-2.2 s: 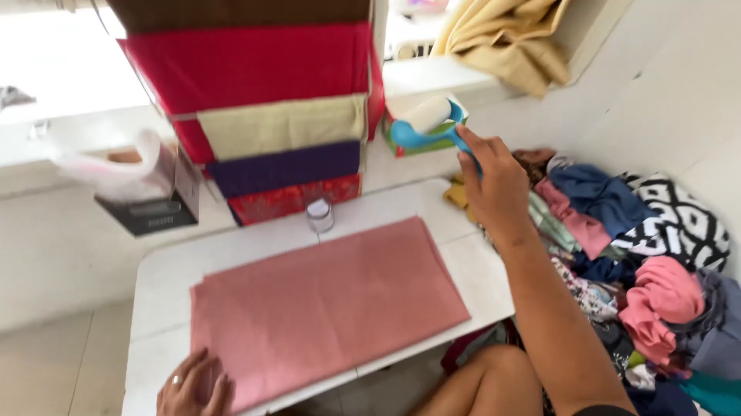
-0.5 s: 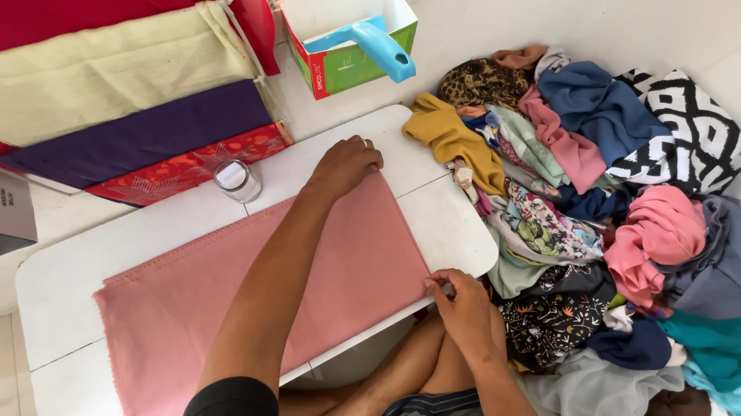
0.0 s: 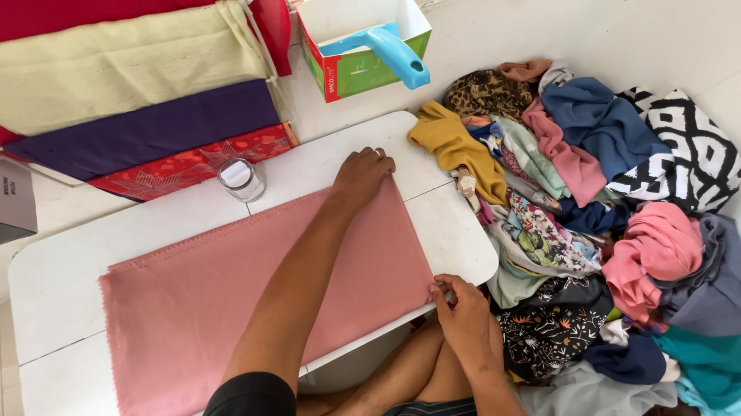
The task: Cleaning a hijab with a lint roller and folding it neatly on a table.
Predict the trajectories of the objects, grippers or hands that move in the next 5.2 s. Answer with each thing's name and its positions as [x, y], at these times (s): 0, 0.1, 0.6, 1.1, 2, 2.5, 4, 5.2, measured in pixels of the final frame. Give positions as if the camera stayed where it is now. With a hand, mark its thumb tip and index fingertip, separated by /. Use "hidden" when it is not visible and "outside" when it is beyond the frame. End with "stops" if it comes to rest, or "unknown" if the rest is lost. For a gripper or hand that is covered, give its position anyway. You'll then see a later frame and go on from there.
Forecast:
dusty pink hijab: [269, 298] [269, 298] [273, 297] [273, 297] [271, 299] [256, 366] [266, 307] [266, 307]
left hand: [381, 171]/[389, 172] [375, 174]/[389, 170] [246, 266]/[233, 242] [194, 309]/[152, 273] outside outside [188, 324]/[156, 278] [190, 390]/[150, 341]
right hand: [433, 288]/[435, 281] [432, 287]/[436, 278] [367, 262]/[382, 227] [352, 222]/[361, 182] [432, 308]/[425, 301] [454, 319]/[447, 314] [342, 246]/[336, 198] [358, 265]/[369, 220]

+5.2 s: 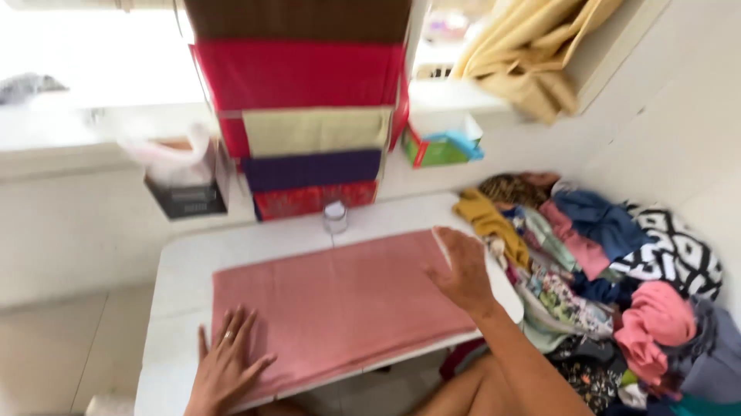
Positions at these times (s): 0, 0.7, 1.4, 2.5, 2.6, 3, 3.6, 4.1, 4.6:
blue lint roller: [453, 139] [458, 126] [425, 234] [429, 227] [433, 236] [472, 321] [384, 251] [250, 275] [240, 275]
left hand: [273, 357]/[255, 310] [255, 333]/[233, 302] [265, 334]/[241, 303] [270, 337]/[245, 311] [270, 336]/[245, 310] [267, 338]/[243, 311] [235, 324]/[231, 310] [198, 324]/[197, 304] [224, 328]/[219, 313]
right hand: [423, 265]/[437, 231] [475, 152]/[478, 127] [434, 249]/[433, 230] [440, 243]/[439, 227] [442, 254]/[442, 236] [489, 342]/[484, 321] [404, 249]/[390, 240] [272, 268]/[254, 258] [262, 269]/[244, 260]

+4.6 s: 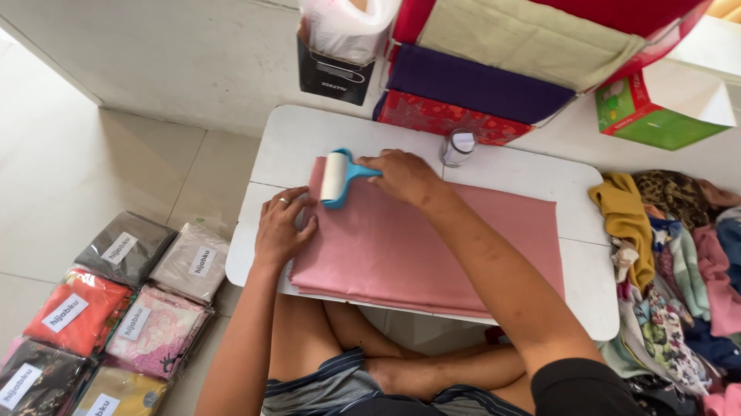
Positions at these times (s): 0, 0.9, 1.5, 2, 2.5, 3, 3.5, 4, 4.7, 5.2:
blue lint roller: [345, 174] [553, 218] [428, 210] [366, 195] [443, 242] [337, 217] [524, 252] [521, 256] [321, 241] [527, 285]
left hand: [314, 220]/[313, 204] [318, 217]/[315, 202] [310, 209]/[308, 195] [299, 208]/[303, 192] [293, 204]/[300, 190] [288, 201]/[294, 191] [328, 226]/[326, 206] [333, 238]/[330, 211] [284, 245]/[292, 216] [318, 266]/[319, 239]
right hand: [372, 180]/[356, 162] [588, 224]/[569, 207] [455, 221]/[439, 200] [393, 205]/[379, 180] [474, 253]/[458, 230] [360, 228]/[344, 209] [559, 261]/[541, 243] [557, 279]/[542, 256] [348, 256]/[332, 232] [563, 305]/[548, 280]

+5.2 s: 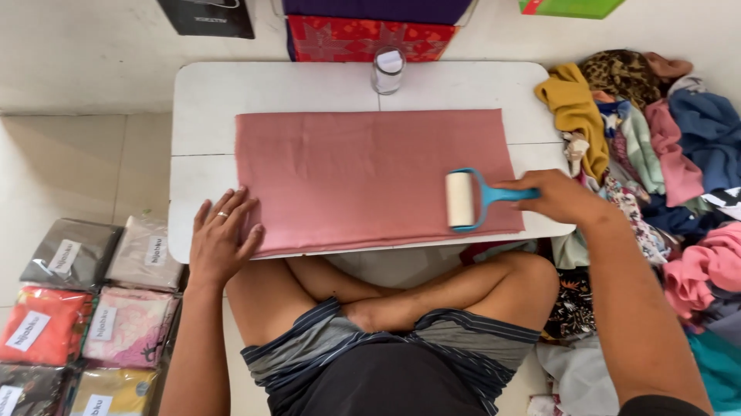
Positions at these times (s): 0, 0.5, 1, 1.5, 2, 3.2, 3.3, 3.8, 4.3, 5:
blue lint roller: [475, 198] [487, 196] [287, 223] [396, 215] [538, 210] [507, 144] [477, 133] [383, 133] [512, 127] [270, 131]
left hand: [262, 228]/[256, 201] [236, 220]/[225, 189] [217, 218]/[214, 186] [259, 225]/[253, 199] [260, 227]/[249, 195] [269, 160]/[266, 130] [269, 156]/[264, 128] [270, 161]/[262, 128] [269, 162]/[261, 123] [205, 139]/[208, 113]
right hand: [511, 209]/[494, 188] [524, 204]/[507, 185] [319, 232]/[297, 213] [427, 221]/[406, 203] [572, 228]/[557, 203] [536, 164]/[524, 144] [511, 154]/[493, 135] [415, 134]/[392, 119] [551, 133]/[526, 117] [297, 130]/[271, 121]

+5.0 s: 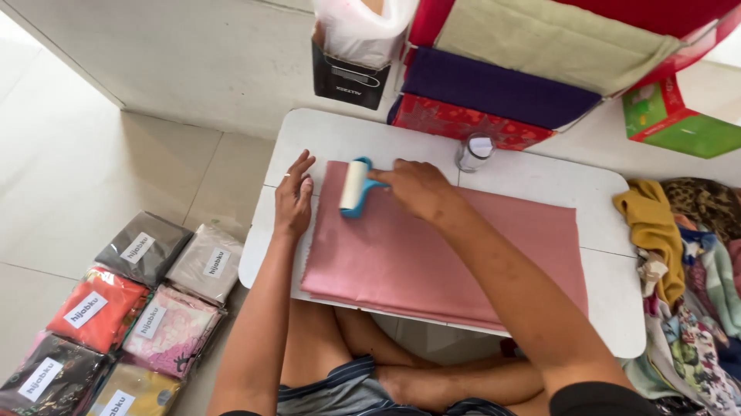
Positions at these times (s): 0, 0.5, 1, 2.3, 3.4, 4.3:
blue lint roller: [362, 185] [374, 185] [453, 237] [613, 273] [586, 303] [526, 299]
left hand: [305, 180]/[313, 158] [321, 189]/[333, 168] [320, 192]/[334, 174] [353, 210]/[352, 182] [369, 267]/[355, 224] [355, 280]/[346, 240]
right hand: [387, 190]/[365, 176] [408, 191]/[385, 175] [487, 244]/[465, 229] [654, 295]/[629, 268] [598, 336]/[600, 312] [558, 312]/[537, 290]

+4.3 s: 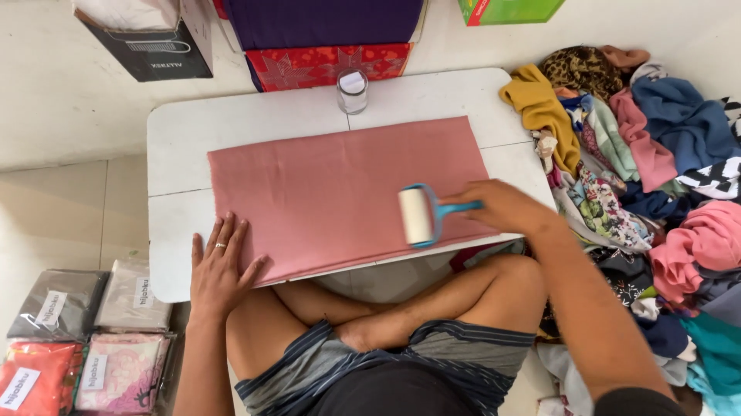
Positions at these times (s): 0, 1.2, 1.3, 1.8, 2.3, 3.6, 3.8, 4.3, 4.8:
blue lint roller: [428, 214] [237, 247] [245, 246] [374, 183] [213, 197] [275, 165] [351, 151] [489, 126] [464, 137]
left hand: [267, 256]/[246, 221] [188, 235]/[187, 218] [201, 237]/[192, 219] [236, 255]/[207, 221] [195, 241]/[179, 217] [224, 242]/[220, 230] [226, 240]/[221, 229] [215, 236]/[214, 219] [280, 207]/[258, 172]
right hand: [457, 215]/[435, 202] [270, 250]/[243, 237] [279, 251]/[254, 237] [399, 185]/[385, 169] [235, 197]/[215, 187] [298, 160]/[280, 152] [378, 145]/[361, 138] [508, 140]/[498, 118] [474, 159]/[478, 140]

